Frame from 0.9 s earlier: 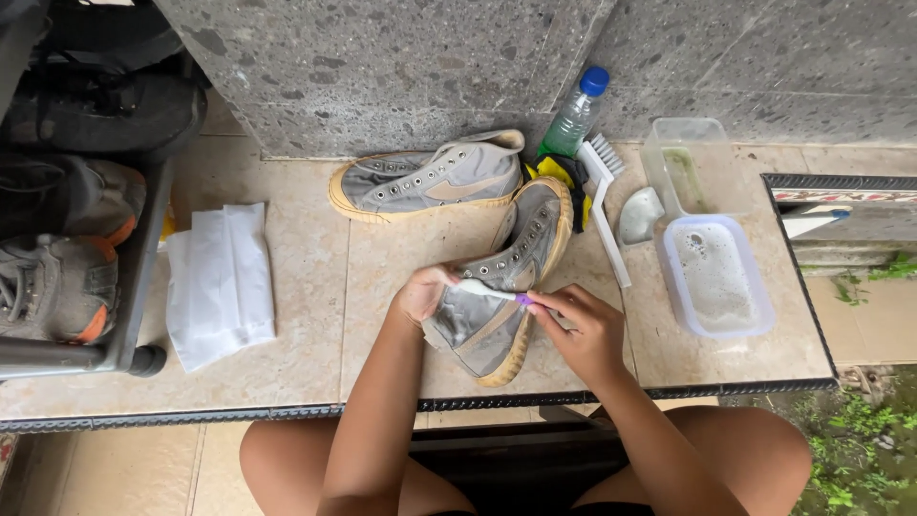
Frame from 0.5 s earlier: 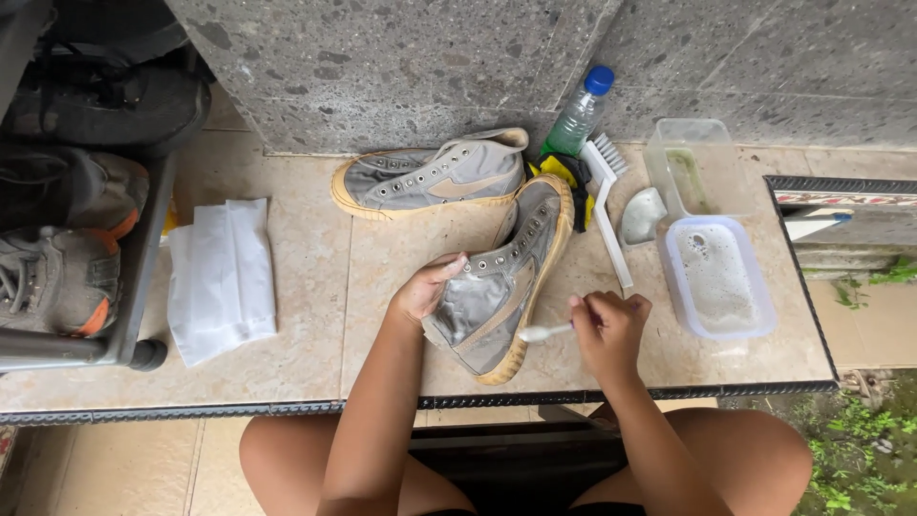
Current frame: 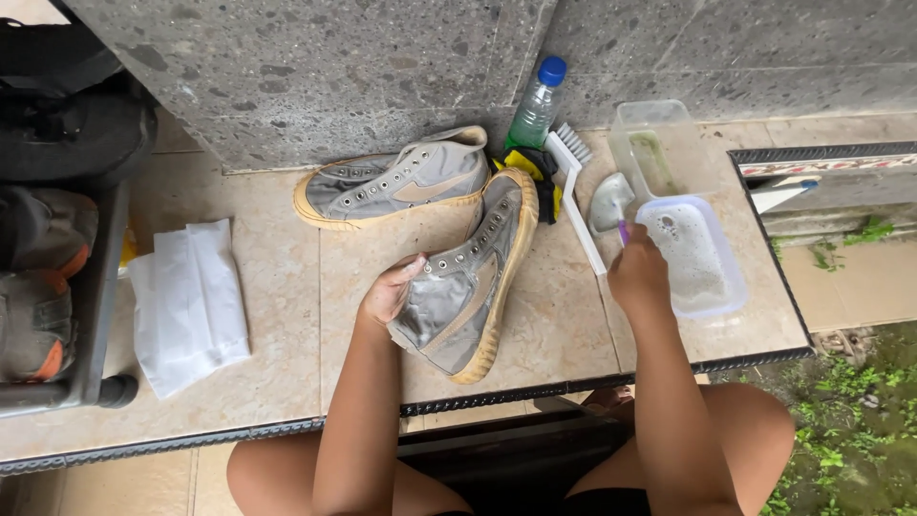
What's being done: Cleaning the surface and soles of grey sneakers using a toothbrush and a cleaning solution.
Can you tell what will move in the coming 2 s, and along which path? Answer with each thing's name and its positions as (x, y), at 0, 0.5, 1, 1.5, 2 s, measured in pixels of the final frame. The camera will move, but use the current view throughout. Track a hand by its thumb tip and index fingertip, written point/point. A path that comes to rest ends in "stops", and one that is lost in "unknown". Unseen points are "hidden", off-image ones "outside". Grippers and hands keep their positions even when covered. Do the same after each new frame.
grey high-top sneaker with tan sole: (467, 280) (448, 268) (454, 268) (461, 267) (461, 265)
white and purple toothbrush: (623, 231) (535, 280) (476, 329) (466, 312) (456, 313)
left hand: (414, 261)/(424, 255) (384, 237)/(404, 234) (406, 234)/(425, 223) (406, 232)/(424, 225) (420, 236)/(441, 228)
right hand: (625, 256)/(627, 235) (561, 301)/(548, 280) (476, 322)/(494, 314) (468, 315)/(490, 294) (453, 314)/(478, 293)

